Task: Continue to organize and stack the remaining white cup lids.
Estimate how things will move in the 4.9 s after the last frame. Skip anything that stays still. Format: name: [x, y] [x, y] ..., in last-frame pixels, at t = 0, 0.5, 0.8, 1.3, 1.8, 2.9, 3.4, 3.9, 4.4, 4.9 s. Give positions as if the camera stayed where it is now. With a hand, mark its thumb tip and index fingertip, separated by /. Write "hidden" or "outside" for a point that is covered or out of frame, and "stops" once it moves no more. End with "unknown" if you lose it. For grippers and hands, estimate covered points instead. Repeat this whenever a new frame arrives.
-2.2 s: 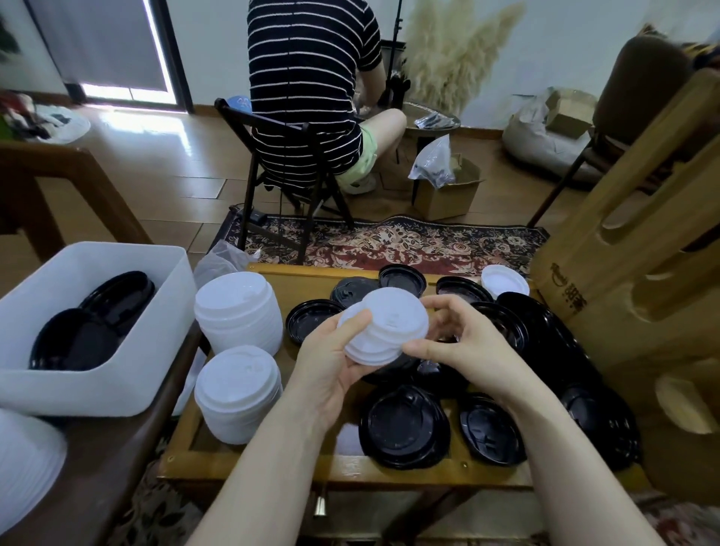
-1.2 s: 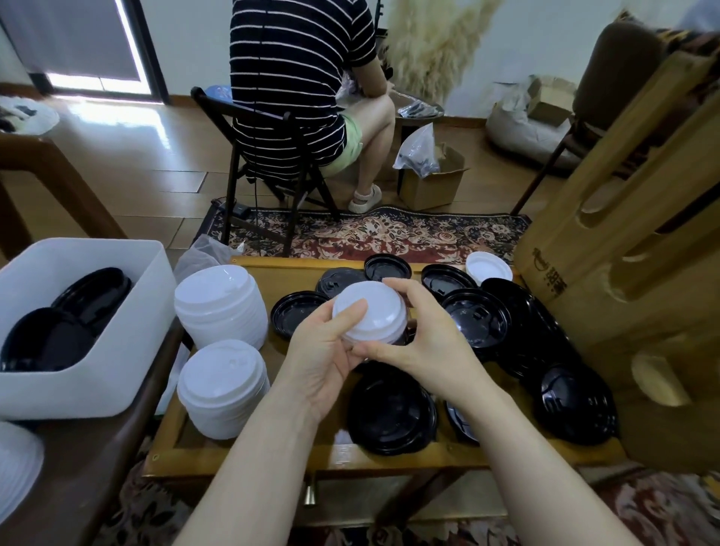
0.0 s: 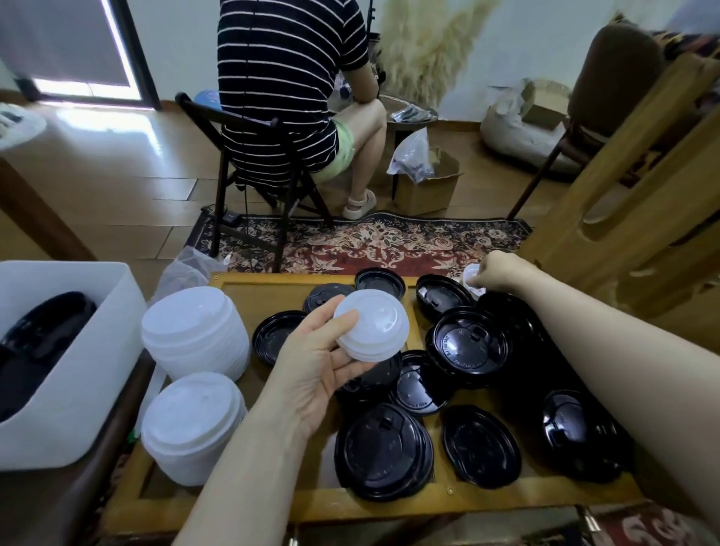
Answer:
short stack of white cup lids: [371, 325] [371, 323] [380, 331] [374, 389] [313, 412] [194, 394] hidden hidden hidden hidden
white cup lid: [474, 279] [481, 261] [452, 261] [397, 351] [313, 405] hidden hidden hidden hidden hidden
tall stack of white cup lids: [195, 428] [195, 428] [195, 428] [195, 428] [195, 428] [195, 428] [186, 429] [202, 393] [216, 354] [207, 360]
left hand: [358, 312]/[357, 294] [358, 310]/[354, 291] [361, 317]/[356, 297] [345, 360]/[341, 327] [294, 396]/[282, 357] [162, 381]/[178, 357] [171, 402]/[153, 381] [185, 399]/[155, 368] [191, 365]/[176, 332] [184, 380]/[158, 340]
right hand: [470, 279]/[481, 290] [492, 258]/[487, 262] [485, 263]/[462, 259] [424, 354]/[405, 361] [345, 384]/[339, 380] [220, 375]/[216, 372] [210, 395]/[228, 362] [213, 384]/[235, 359] [222, 382]/[244, 334] [312, 351]/[305, 321]

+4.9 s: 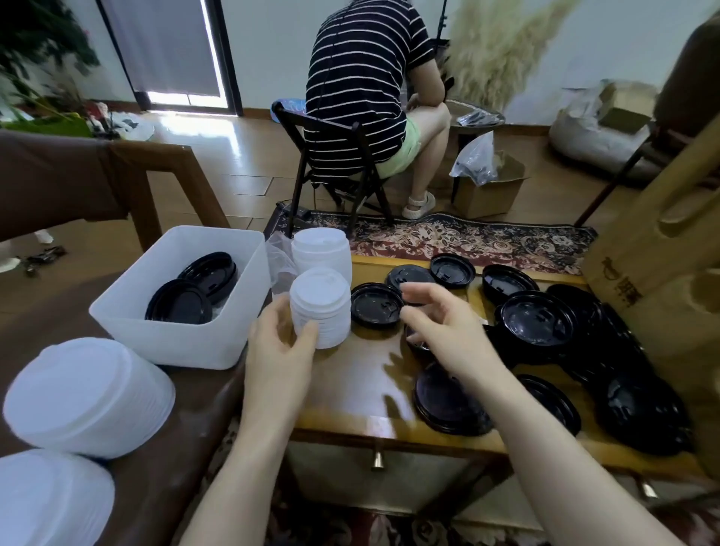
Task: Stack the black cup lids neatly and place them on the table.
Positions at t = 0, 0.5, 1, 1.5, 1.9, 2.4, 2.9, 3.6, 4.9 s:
stack of black cup lids: [419, 339] [443, 333] [468, 295] [427, 303] [428, 302] [432, 310] [455, 341] [455, 314] [448, 328]
left hand: [311, 316]/[293, 286] [416, 340]/[417, 307] [423, 316]/[415, 285] [456, 318]/[405, 271] [443, 315]/[396, 267] [450, 338]/[406, 251] [455, 380]/[452, 289] [452, 313]/[416, 279] [424, 317]/[434, 309]
right hand: [403, 307]/[397, 284] [464, 348]/[438, 326] [464, 314]/[472, 313] [428, 340]/[433, 339] [463, 306]/[449, 310] [456, 308]/[439, 316] [462, 314]/[445, 326] [470, 306]/[452, 292] [523, 341]/[532, 346]

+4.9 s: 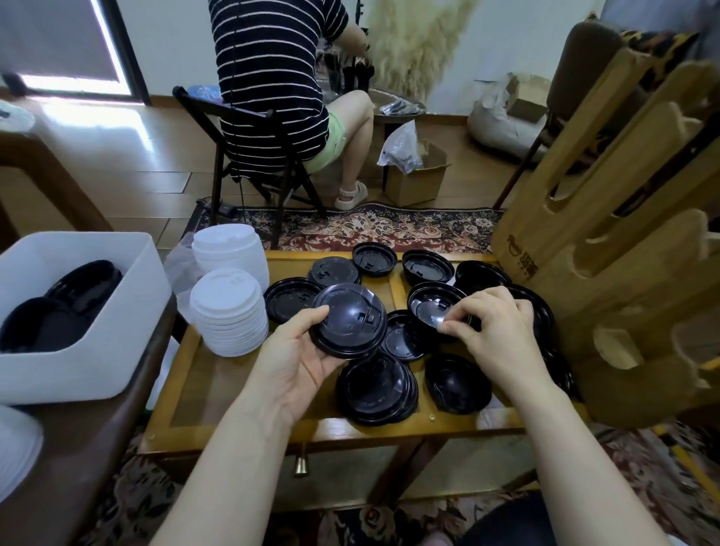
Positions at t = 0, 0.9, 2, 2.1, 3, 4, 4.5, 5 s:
nested black cup lids: [439, 308] [395, 285] [401, 284] [412, 277] [391, 283] [359, 301] [355, 300] hidden
left hand: [334, 310]/[348, 300] [330, 304]/[340, 296] [333, 300]/[343, 289] [329, 295]/[343, 286] [327, 292]/[351, 292] [326, 294]/[345, 288] [326, 285]/[347, 281] [331, 291]/[348, 292]
right hand: [436, 322]/[443, 326] [428, 292]/[413, 283] [371, 315]/[408, 261] [381, 312]/[419, 258] [365, 324]/[396, 258] [350, 336]/[369, 259] [331, 329]/[369, 274] [382, 299]/[378, 291]

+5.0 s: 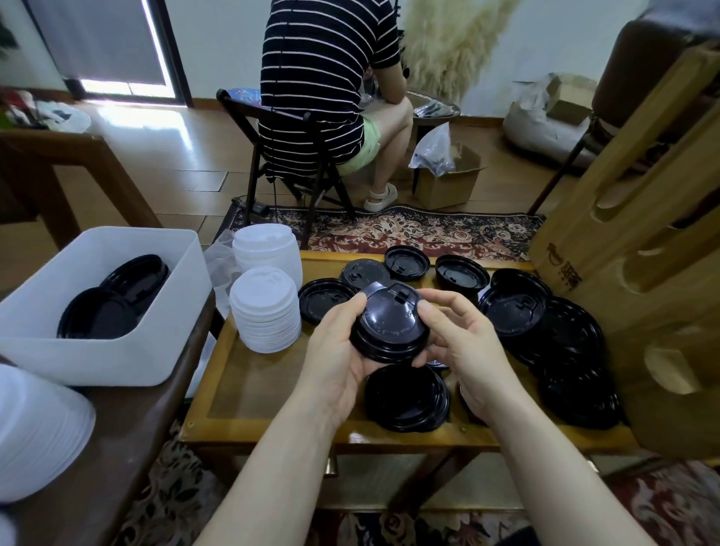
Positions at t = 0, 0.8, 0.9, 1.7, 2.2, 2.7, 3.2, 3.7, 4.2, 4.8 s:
stack of black cup lids: [390, 323] [334, 320] [336, 326] [381, 340] [385, 339] [400, 329] [397, 331] [395, 329] [390, 331] [345, 328]
nested black cup lids: [406, 397] [403, 392] [402, 386] [407, 324] [402, 335] [408, 314] [400, 319] hidden hidden hidden
left hand: [367, 294]/[382, 295] [322, 303]/[325, 300] [326, 307]/[327, 304] [373, 305]/[388, 305] [373, 307]/[393, 312] [380, 314]/[403, 305] [376, 306]/[393, 306] [383, 301]/[396, 307] [375, 306]/[386, 309] [339, 316]/[339, 297]
right hand: [418, 305]/[414, 297] [398, 428]/[390, 332] [398, 421]/[388, 332] [379, 355]/[419, 279] [388, 364]/[398, 287] [383, 319]/[423, 281] [421, 290]/[421, 285] [421, 312]/[417, 306] [416, 315]/[410, 308] [409, 395]/[407, 337]

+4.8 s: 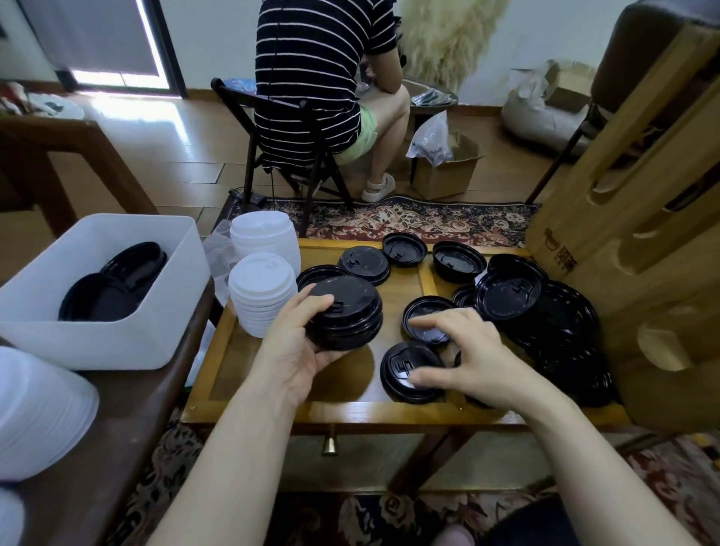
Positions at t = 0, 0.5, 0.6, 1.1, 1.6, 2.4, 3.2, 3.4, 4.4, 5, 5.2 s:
stack of black cup lids: [343, 312] [353, 314] [364, 317] [394, 327] [393, 313] [371, 305] [372, 309] [371, 308] [382, 310] [391, 303] [385, 301]
nested black cup lids: [507, 293] [507, 293] [507, 293] [512, 291] [500, 274] [407, 281] [390, 285] [399, 274] [401, 282] [395, 285] [386, 284]
left hand: [337, 299]/[336, 282] [342, 301]/[344, 281] [352, 300]/[354, 284] [379, 305]/[379, 284] [377, 300]/[376, 271] [354, 286]/[359, 263] [350, 284]/[362, 264] [349, 282]/[358, 262] [372, 292]/[363, 261] [365, 284]/[370, 265] [350, 278]/[364, 268]
right hand: [407, 375]/[404, 320] [472, 368]/[474, 303] [478, 359]/[477, 308] [523, 295]/[541, 262] [531, 248]/[541, 250] [395, 298]/[407, 281] [389, 307]/[393, 261] [396, 290]/[406, 249] [375, 295]/[402, 250] [398, 291]/[400, 249] [379, 301]/[393, 254]

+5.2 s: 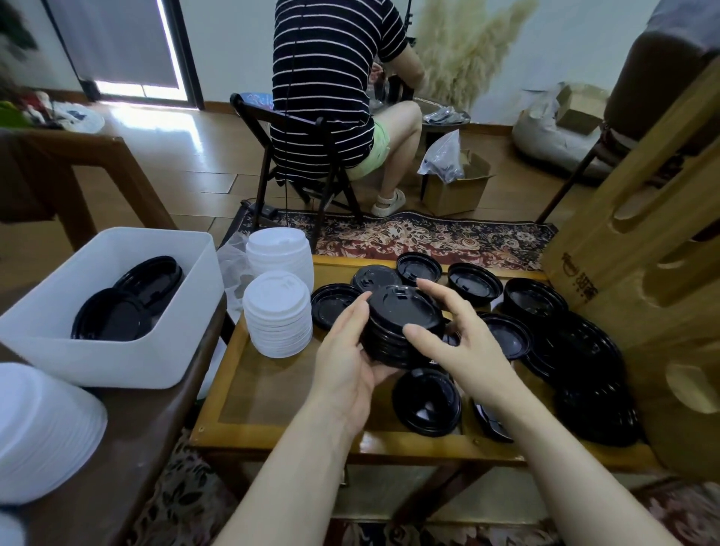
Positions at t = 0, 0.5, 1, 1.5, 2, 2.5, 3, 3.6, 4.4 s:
stack of black cup lids: [403, 326] [398, 326] [396, 339] [402, 336] [413, 339] [436, 348] [458, 353] [450, 351] [383, 328]
nested black cup lids: hidden hidden [579, 347] [579, 347] [579, 347] [579, 347] [586, 342] [581, 310] [428, 294]
left hand: [368, 302]/[381, 290] [387, 307]/[388, 289] [385, 316]/[379, 290] [374, 299]/[386, 289] [394, 288]/[402, 293] [420, 319]/[425, 307] [442, 325]/[443, 305] [432, 329]/[434, 307] [383, 312]/[361, 286]
right hand: [398, 328]/[412, 278] [424, 295]/[417, 285] [416, 317]/[404, 317] [432, 306]/[409, 296] [434, 313]/[407, 312] [463, 325]/[449, 314] [570, 327]/[577, 301] [590, 315]/[589, 314] [445, 320]/[452, 291]

